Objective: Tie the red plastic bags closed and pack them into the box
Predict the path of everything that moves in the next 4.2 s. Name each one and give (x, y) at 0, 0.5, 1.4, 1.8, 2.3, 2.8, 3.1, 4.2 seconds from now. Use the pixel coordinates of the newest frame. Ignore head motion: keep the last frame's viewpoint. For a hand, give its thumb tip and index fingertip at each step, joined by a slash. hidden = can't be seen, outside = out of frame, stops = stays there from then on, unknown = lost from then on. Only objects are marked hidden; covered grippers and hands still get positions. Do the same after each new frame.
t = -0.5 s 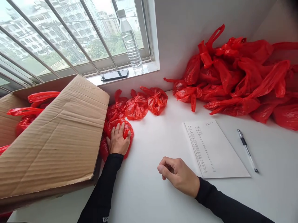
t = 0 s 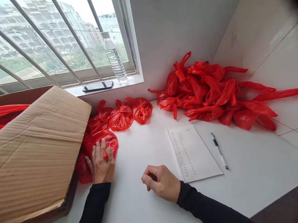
red plastic bag: (213, 91) (213, 91) (209, 87) (211, 79) (188, 91) (146, 163) (152, 166) (148, 171)
left hand: (110, 149)/(105, 140) (109, 158)/(91, 148) (107, 157)/(99, 146) (109, 157)/(103, 145) (124, 159)/(124, 149) (132, 165)/(137, 157) (141, 165)/(139, 160) (137, 163)/(141, 160)
right hand: (143, 178)/(146, 185) (163, 130)/(161, 132) (205, 56)/(210, 52) (228, 31)/(224, 36) (207, 35)/(206, 48) (152, 136)/(146, 141) (147, 154)/(146, 154) (149, 158)/(147, 158)

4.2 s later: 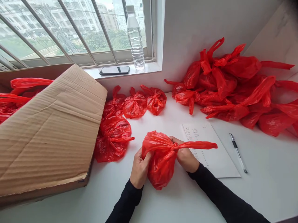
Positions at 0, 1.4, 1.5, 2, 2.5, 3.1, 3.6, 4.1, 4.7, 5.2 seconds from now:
red plastic bag: (160, 159) (159, 155) (158, 156) (156, 158) (163, 153) (156, 148) (155, 148) (157, 144) (155, 145) (149, 142)
left hand: (153, 150)/(155, 148) (160, 156)/(155, 144) (159, 154)/(155, 144) (149, 147)/(152, 145) (158, 154)/(158, 141) (154, 150)/(152, 143) (155, 151)/(156, 146) (159, 155)/(158, 147) (157, 153)/(159, 148) (154, 150)/(153, 142)
right hand: (166, 146)/(162, 146) (166, 147)/(161, 138) (165, 147)/(160, 143) (161, 150)/(157, 144) (171, 139)/(165, 137) (168, 142)/(165, 144) (164, 147)/(164, 148) (169, 142)/(165, 135) (167, 143)/(164, 145) (164, 146)/(160, 144)

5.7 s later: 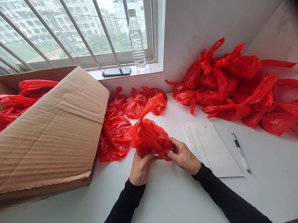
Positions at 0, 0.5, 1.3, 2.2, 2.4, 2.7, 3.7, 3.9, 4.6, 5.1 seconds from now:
red plastic bag: (150, 139) (151, 139) (147, 140) (158, 153) (161, 157) (162, 164) (164, 170) (164, 170) (164, 171) (163, 165)
left hand: (156, 149)/(156, 144) (157, 150)/(156, 142) (139, 145)/(142, 134) (154, 148)/(144, 134) (151, 150)/(137, 133) (161, 156)/(161, 144) (164, 157)/(165, 151) (161, 157)/(164, 152) (158, 156)/(160, 157) (155, 153)/(156, 151)
right hand: (164, 150)/(159, 144) (166, 143)/(167, 151) (162, 149)/(164, 152) (171, 143)/(168, 139) (169, 144)/(167, 145) (168, 147)/(163, 145) (169, 146)/(169, 150) (169, 145)/(166, 150) (187, 127)/(185, 128) (166, 148)/(165, 140)

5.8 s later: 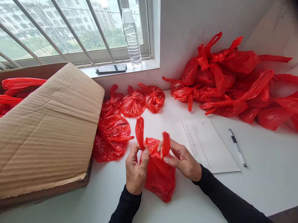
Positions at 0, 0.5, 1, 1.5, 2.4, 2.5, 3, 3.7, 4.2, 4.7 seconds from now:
red plastic bag: (159, 170) (157, 169) (155, 168) (155, 175) (145, 133) (145, 133) (141, 127) (136, 131) stops
left hand: (146, 148)/(147, 152) (152, 161)/(154, 144) (153, 160)/(155, 143) (133, 158)/(137, 145) (145, 134)/(147, 118) (150, 134)/(149, 117) (149, 130)/(147, 118) (152, 147)/(159, 135) (160, 147)/(168, 147) (161, 146)/(168, 146)
right hand: (164, 158)/(164, 159) (160, 178)/(151, 160) (159, 177)/(152, 158) (176, 165)/(167, 167) (186, 146)/(179, 138) (183, 146)/(177, 139) (176, 147)/(172, 141) (173, 151)/(170, 147) (172, 149)/(166, 149) (173, 150)/(165, 149)

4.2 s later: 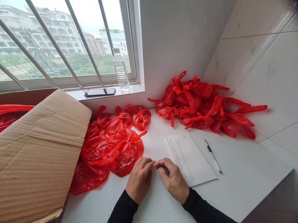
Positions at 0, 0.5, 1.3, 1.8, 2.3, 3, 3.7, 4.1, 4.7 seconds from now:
red plastic bag: (200, 122) (200, 122) (198, 120) (206, 120) (162, 165) (156, 169) (155, 174) (153, 171) (148, 186)
left hand: (150, 168)/(157, 166) (151, 166)/(157, 165) (149, 165)/(156, 163) (147, 169)/(156, 166) (146, 167)/(144, 151) (140, 162)/(141, 163) (147, 167)/(146, 157) (137, 164)/(137, 159) (135, 191)/(131, 181)
right hand: (161, 167)/(155, 168) (161, 168)/(154, 168) (199, 121)/(203, 115) (205, 117)/(207, 111) (165, 152)/(162, 147) (167, 150)/(169, 154) (163, 160)/(161, 159) (168, 154)/(170, 153) (172, 180)/(173, 174)

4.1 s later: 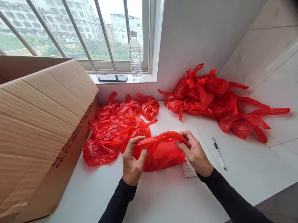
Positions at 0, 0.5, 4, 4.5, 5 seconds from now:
red plastic bag: (161, 152) (158, 162) (176, 213) (190, 196) hidden
left hand: (146, 146)/(146, 141) (145, 166)/(141, 157) unknown
right hand: (177, 140)/(178, 140) (180, 161)/(181, 157) (220, 211)/(206, 197) (195, 175)/(193, 166) (187, 172)/(185, 172)

